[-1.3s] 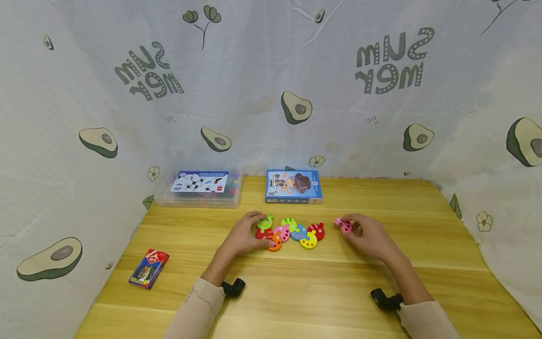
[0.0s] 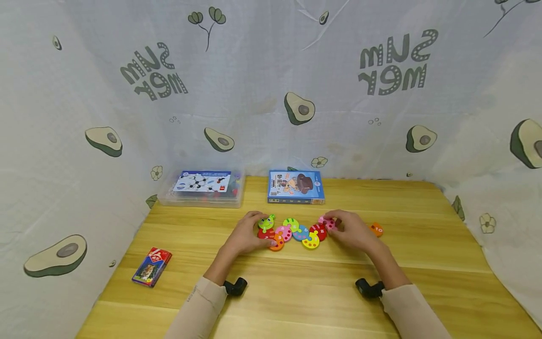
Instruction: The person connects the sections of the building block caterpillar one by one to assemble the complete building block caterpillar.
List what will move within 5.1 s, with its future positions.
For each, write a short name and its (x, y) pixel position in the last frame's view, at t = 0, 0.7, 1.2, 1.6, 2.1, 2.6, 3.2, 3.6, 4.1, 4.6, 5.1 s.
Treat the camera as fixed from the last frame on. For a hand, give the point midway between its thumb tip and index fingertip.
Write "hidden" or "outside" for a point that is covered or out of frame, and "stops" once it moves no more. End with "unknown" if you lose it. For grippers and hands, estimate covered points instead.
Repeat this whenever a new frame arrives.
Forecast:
orange caterpillar tail block: (376, 230) (376, 230) (376, 230) (376, 230) (373, 230) (372, 229) (372, 230) (365, 228) (350, 228) (339, 228) (337, 229)
right hand: (336, 226) (335, 228) (352, 228) (374, 230) (387, 233) (382, 232) (381, 232) (372, 231) (356, 231) (346, 231) (345, 232)

